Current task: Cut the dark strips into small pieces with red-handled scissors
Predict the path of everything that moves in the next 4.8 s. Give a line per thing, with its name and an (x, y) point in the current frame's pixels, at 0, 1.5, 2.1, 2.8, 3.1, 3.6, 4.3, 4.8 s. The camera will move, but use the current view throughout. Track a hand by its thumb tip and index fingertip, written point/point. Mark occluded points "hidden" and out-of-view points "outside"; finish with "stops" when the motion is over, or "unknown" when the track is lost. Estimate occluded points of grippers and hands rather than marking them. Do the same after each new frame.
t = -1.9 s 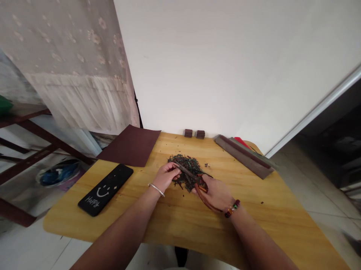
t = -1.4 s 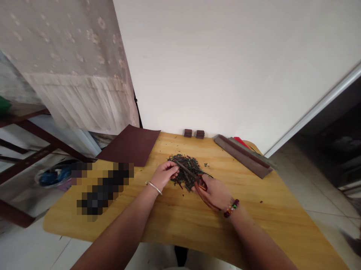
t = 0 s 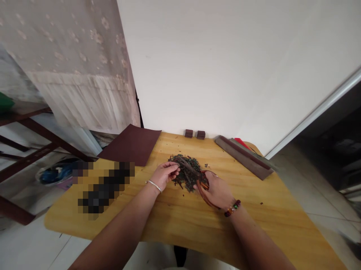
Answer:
red-handled scissors: (198, 178) (194, 180) (196, 179) (195, 179) (195, 180) (211, 164) (215, 161) (211, 162)
left hand: (180, 166)/(177, 167) (183, 168)/(179, 169) (183, 170)/(180, 171) (183, 168)/(179, 171) (184, 171)/(181, 173) (180, 168)/(183, 167) (183, 171)/(186, 173) (176, 160)/(174, 163)
right hand: (196, 183)/(200, 175) (191, 186)/(198, 186) (194, 187)/(198, 182) (193, 186)/(198, 182) (194, 184)/(200, 184) (206, 170)/(210, 169) (210, 167)/(213, 171) (207, 169)/(210, 169)

